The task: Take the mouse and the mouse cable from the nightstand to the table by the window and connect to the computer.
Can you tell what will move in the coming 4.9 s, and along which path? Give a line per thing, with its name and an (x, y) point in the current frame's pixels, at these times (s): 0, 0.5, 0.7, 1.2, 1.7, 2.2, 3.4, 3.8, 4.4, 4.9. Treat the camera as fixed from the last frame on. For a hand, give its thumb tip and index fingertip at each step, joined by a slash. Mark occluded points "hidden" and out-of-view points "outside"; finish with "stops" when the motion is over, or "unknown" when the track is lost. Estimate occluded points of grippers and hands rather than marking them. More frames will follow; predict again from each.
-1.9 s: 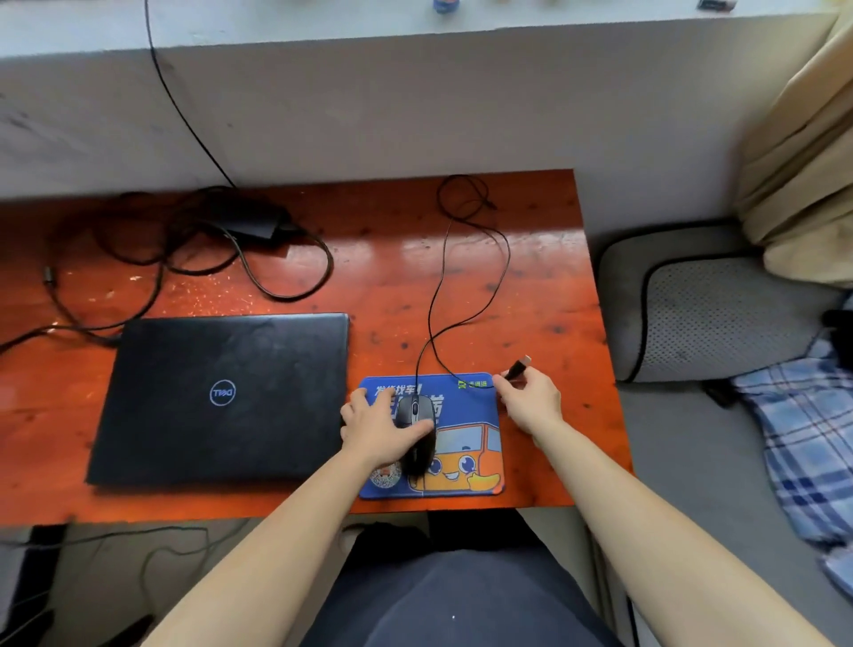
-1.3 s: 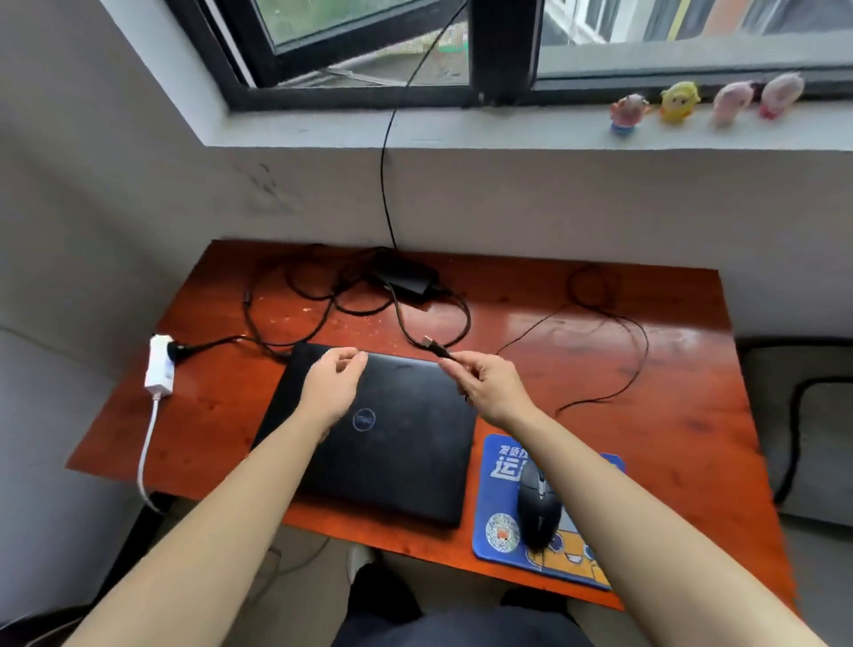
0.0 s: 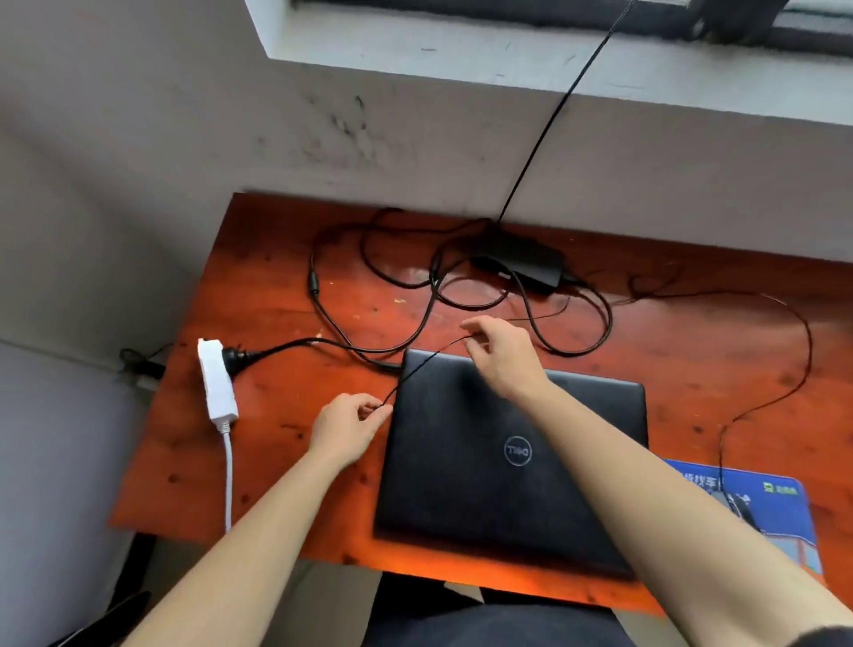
black mouse cable with USB plug: (377, 407) (372, 402) (374, 405) (374, 409) (383, 406) (384, 408) (386, 431) (381, 425) stops
left hand: (389, 406)/(384, 408) (356, 392)/(358, 401) (360, 387)/(350, 401) (360, 412)/(371, 391) (369, 408)/(374, 397) (365, 409)/(376, 400) (367, 426)/(377, 418) (366, 421)/(374, 413) (372, 422)/(379, 413) (375, 421)/(376, 412)
right hand: (472, 339)/(463, 326) (429, 381)/(436, 344) (429, 403)/(437, 372) stops

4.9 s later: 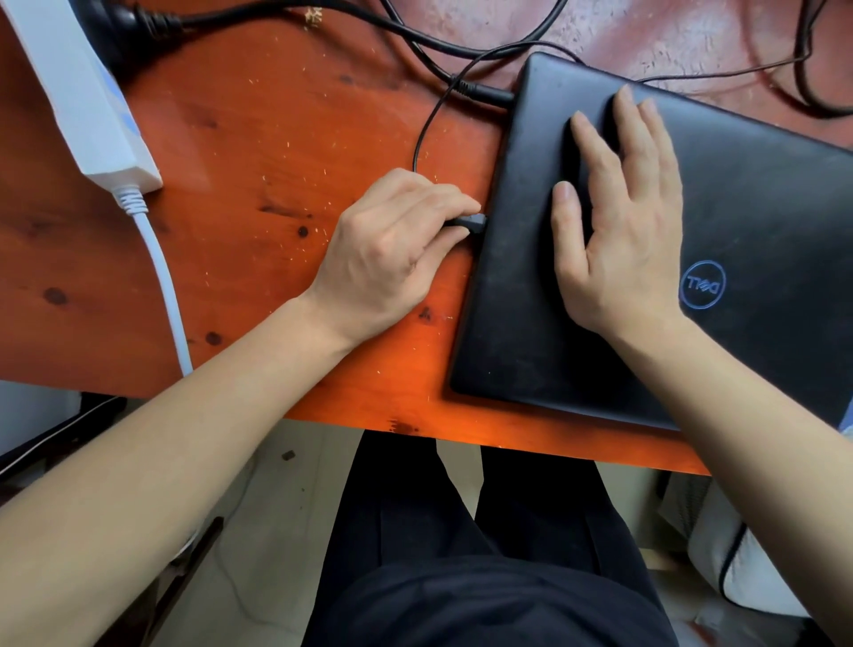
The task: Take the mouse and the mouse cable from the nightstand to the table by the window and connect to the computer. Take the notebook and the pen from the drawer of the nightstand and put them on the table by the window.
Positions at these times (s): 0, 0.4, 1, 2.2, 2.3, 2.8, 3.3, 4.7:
left hand: (455, 214)/(457, 197) (462, 225)/(468, 208) (450, 222)/(441, 195) (495, 142)/(461, 35) outside unknown
right hand: (575, 181)/(595, 119) (574, 182)/(594, 119) (570, 183)/(593, 122) (642, 178)/(675, 102) (835, 126)/outside unknown

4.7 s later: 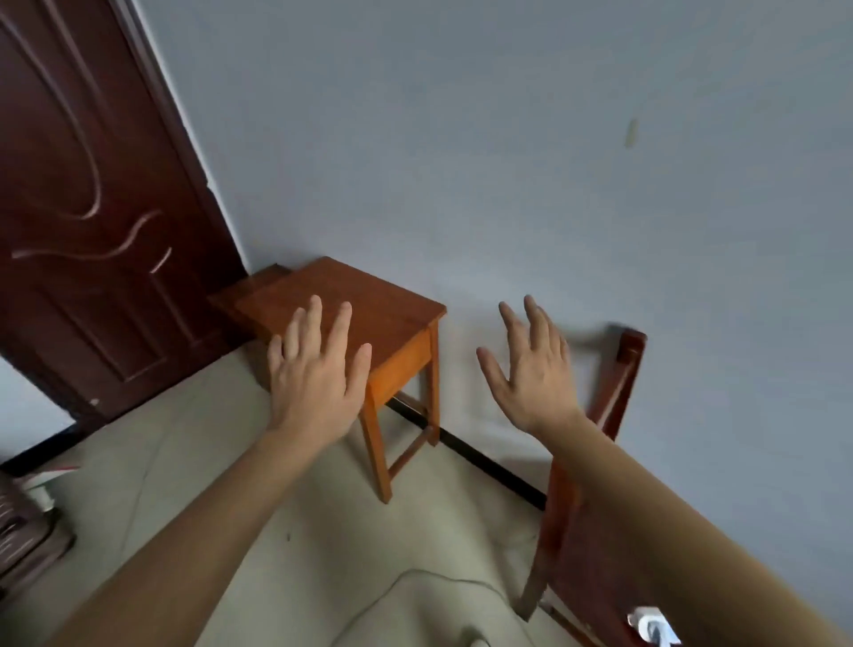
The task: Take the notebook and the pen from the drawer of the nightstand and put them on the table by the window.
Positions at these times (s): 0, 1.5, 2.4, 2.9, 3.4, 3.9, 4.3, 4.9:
wooden nightstand drawer: hidden (244, 340) (244, 340) (244, 340) (244, 340) (236, 331) (224, 334) (214, 327)
left hand: (364, 349)/(342, 313) (131, 199)/(128, 193) (198, 199)/(208, 191) (206, 275)/(213, 271) (218, 308)/(220, 311) (218, 309)/(216, 313) (204, 323)/(200, 326) (204, 330)/(202, 322)
right hand: (483, 348)/(506, 310) (188, 208)/(203, 195) (226, 218)/(246, 214) (223, 291)/(229, 296) (245, 347)/(261, 350) (248, 346)/(261, 353) (231, 354)/(249, 361) (237, 373)/(245, 363)

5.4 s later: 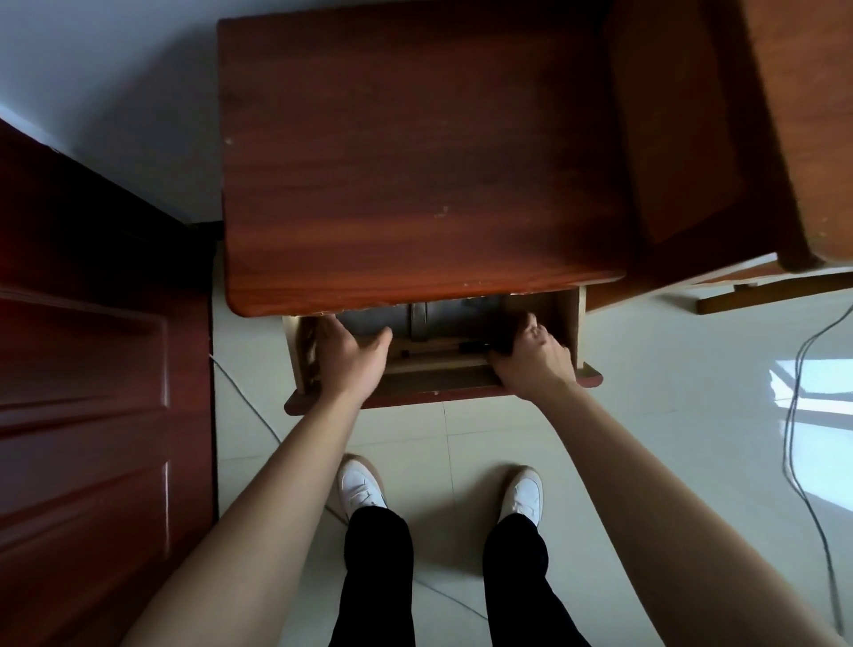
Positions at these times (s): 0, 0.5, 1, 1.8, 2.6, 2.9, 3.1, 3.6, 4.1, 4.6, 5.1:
wooden nightstand drawer: (440, 358) (440, 358) (440, 358) (440, 358) (440, 358) (440, 358) (440, 358) (440, 358) (440, 349) (422, 336) (391, 340)
gray ring-bound notebook: (426, 319) (425, 326) (434, 334) (453, 267) (440, 236) stops
pen with black cap: (450, 350) (450, 350) (450, 350) (450, 350) (450, 350) (449, 356) (456, 351) (552, 413) (573, 387) (550, 329) (502, 337)
left hand: (388, 325)/(331, 303) (381, 325)/(337, 310) (372, 334)/(360, 325) (362, 343)/(350, 320) (401, 399)/(353, 376) (400, 399)/(357, 385) (400, 398)/(357, 385) (397, 397)/(319, 376) (270, 370)/(304, 368) (312, 284)/(335, 287) (336, 293)/(332, 305)
right hand: (493, 347)/(518, 325) (473, 343)/(504, 346) (533, 300)/(532, 334) (524, 334)/(568, 295) (453, 356)/(457, 342) (443, 356)/(453, 338) (461, 353)/(467, 338) (545, 393)/(550, 389) (532, 384)/(534, 340) (526, 319)/(526, 299) (464, 307)/(462, 307)

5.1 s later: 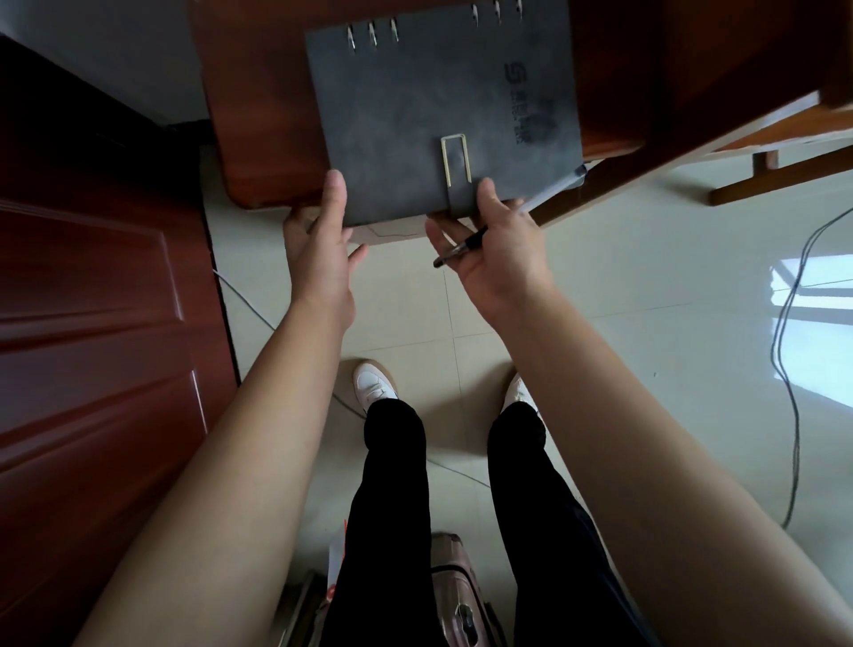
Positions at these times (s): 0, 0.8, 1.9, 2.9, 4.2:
gray ring-bound notebook: (446, 112) outside hidden hidden hidden

